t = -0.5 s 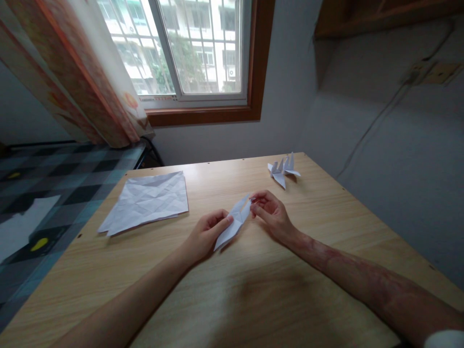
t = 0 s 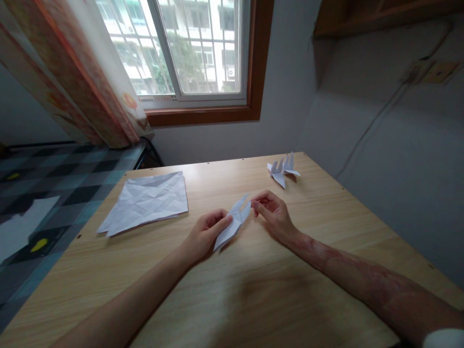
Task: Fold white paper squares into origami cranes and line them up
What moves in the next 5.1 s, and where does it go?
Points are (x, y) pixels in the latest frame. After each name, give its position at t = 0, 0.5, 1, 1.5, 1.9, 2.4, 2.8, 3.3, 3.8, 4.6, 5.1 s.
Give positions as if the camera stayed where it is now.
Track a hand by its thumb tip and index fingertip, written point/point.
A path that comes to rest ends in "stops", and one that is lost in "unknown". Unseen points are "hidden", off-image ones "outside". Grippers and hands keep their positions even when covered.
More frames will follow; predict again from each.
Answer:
white origami crane: (235, 220) (237, 220) (239, 222) (232, 212) (238, 216) (228, 207) (229, 209) (240, 194) (256, 177) (261, 175) (266, 173)
left hand: (236, 218)/(230, 230) (237, 220)/(232, 230) (238, 222)/(234, 232) (231, 213)/(233, 219) (236, 221)/(236, 221) (224, 208)/(228, 209) (226, 209)/(228, 208) (230, 216)/(219, 194) (229, 216)/(225, 205) (230, 217)/(226, 208) (229, 217)/(227, 209)
right hand: (251, 202)/(253, 204) (251, 202)/(255, 201) (250, 203)/(254, 203) (237, 228)/(239, 221) (237, 220)/(237, 224) (237, 222)/(236, 222) (242, 215)/(243, 217) (252, 194)/(253, 196) (262, 183)/(258, 181) (261, 188)/(260, 178) (260, 193)/(265, 179)

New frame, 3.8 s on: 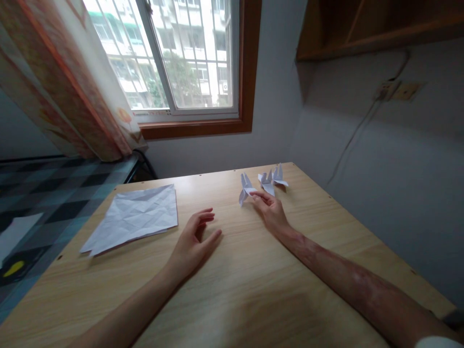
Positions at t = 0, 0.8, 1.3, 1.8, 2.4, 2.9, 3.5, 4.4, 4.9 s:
white origami crane: (246, 189) (252, 187) stops
creased white paper square: (138, 217) (138, 217) (138, 217) (138, 217) (138, 217) (138, 217) (143, 211) (175, 213) (200, 215)
left hand: (220, 230)/(216, 219) (220, 231)/(218, 222) (220, 231)/(218, 223) (220, 230)/(219, 223) (220, 230)/(219, 224) (222, 236)/(221, 227) (139, 241)/(149, 217) unknown
right hand: (253, 195)/(249, 193) (253, 200)/(252, 190) (252, 205)/(257, 191) (252, 204)/(251, 192) (254, 203)/(257, 193) (240, 225)/(234, 212) (239, 230)/(231, 215) (239, 230)/(232, 214) (236, 237)/(231, 204)

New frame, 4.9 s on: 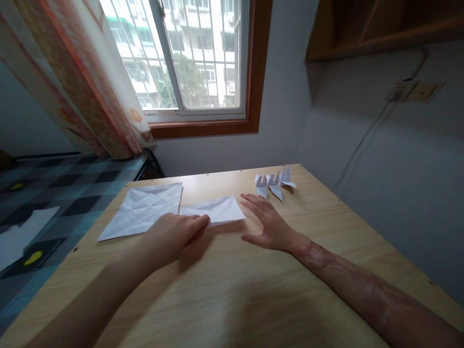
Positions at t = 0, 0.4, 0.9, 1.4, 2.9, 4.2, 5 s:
creased white paper square: (210, 213) (225, 225) (224, 230) (228, 225) (226, 233) (223, 232) (233, 232)
left hand: (200, 231)/(201, 236) (210, 236)/(212, 230) (210, 235)/(216, 221) (211, 239)/(214, 240) (221, 233)/(229, 221) (250, 251)/(235, 240) (234, 232)/(237, 239)
right hand: (243, 236)/(239, 204) (247, 222)/(250, 234) (251, 225)/(240, 209) (243, 245)/(236, 220) (239, 260)/(226, 225) (256, 243)/(252, 226) (248, 227)/(248, 213)

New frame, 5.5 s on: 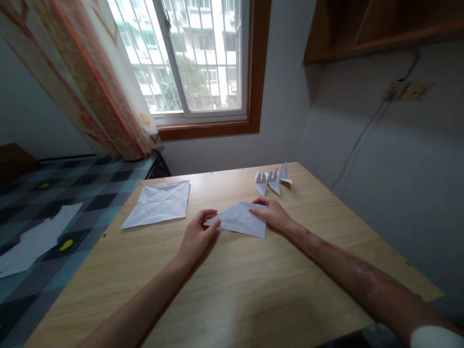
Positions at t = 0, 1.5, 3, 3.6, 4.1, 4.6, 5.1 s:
creased white paper square: (240, 219) (230, 219) (234, 213) (234, 215) (235, 219) stops
left hand: (222, 219)/(219, 213) (232, 230)/(233, 215) (226, 218)/(230, 214) (221, 213)/(224, 212) (231, 221)/(228, 218) (232, 223)/(234, 219) (230, 220)/(232, 221)
right hand: (249, 210)/(250, 207) (239, 241)/(229, 213) (242, 219)/(239, 203) (250, 212)/(239, 199) (244, 219)/(240, 218) (245, 216)/(245, 215) (244, 217)/(247, 215)

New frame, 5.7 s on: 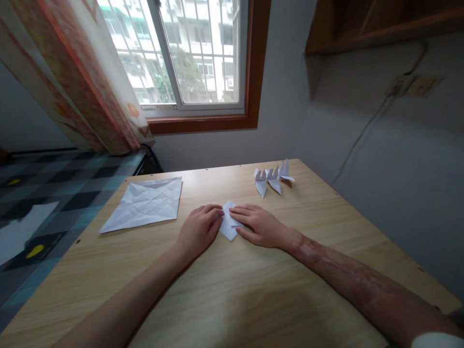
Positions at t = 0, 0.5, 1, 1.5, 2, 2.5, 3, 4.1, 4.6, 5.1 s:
left hand: (221, 218)/(224, 216) (223, 220)/(217, 214) (229, 227)/(232, 222) (233, 238)/(235, 209) (227, 225)/(230, 219) (231, 242)/(233, 231) (229, 229)/(229, 233) (225, 235)/(237, 236) (223, 238)/(231, 241) (222, 230)/(231, 226)
right hand: (237, 231)/(226, 215) (233, 236)/(228, 207) (235, 236)/(228, 209) (233, 243)/(227, 210) (234, 240)/(228, 213) (234, 238)/(237, 232) (235, 230)/(241, 232) (239, 225)/(236, 226) (244, 226)/(235, 226) (243, 220)/(235, 217)

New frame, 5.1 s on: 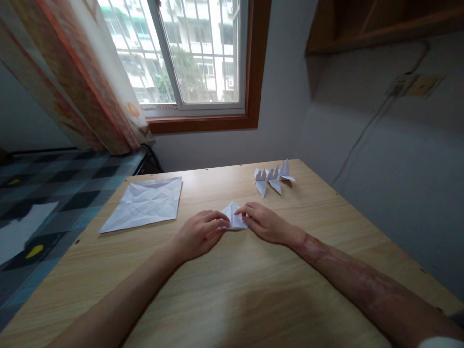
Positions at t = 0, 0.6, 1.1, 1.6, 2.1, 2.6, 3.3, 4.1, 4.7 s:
creased white paper square: (233, 217) (239, 230) (238, 227) (233, 226) (234, 226) (234, 226) (236, 227) (234, 229) (231, 228)
left hand: (222, 231)/(231, 227) (226, 231)/(228, 235) (226, 232)/(229, 224) (226, 229)/(228, 221) (232, 243)/(229, 221) (231, 243)/(229, 221) (222, 224)/(227, 225) (230, 241)/(226, 232) (225, 226)/(226, 228)
right hand: (243, 220)/(235, 218) (241, 221)/(246, 222) (245, 213)/(246, 211) (244, 217)/(246, 217) (246, 209)/(244, 213) (245, 211)/(241, 213) (245, 212)/(248, 222) (239, 246)/(224, 221) (240, 229)/(233, 227)

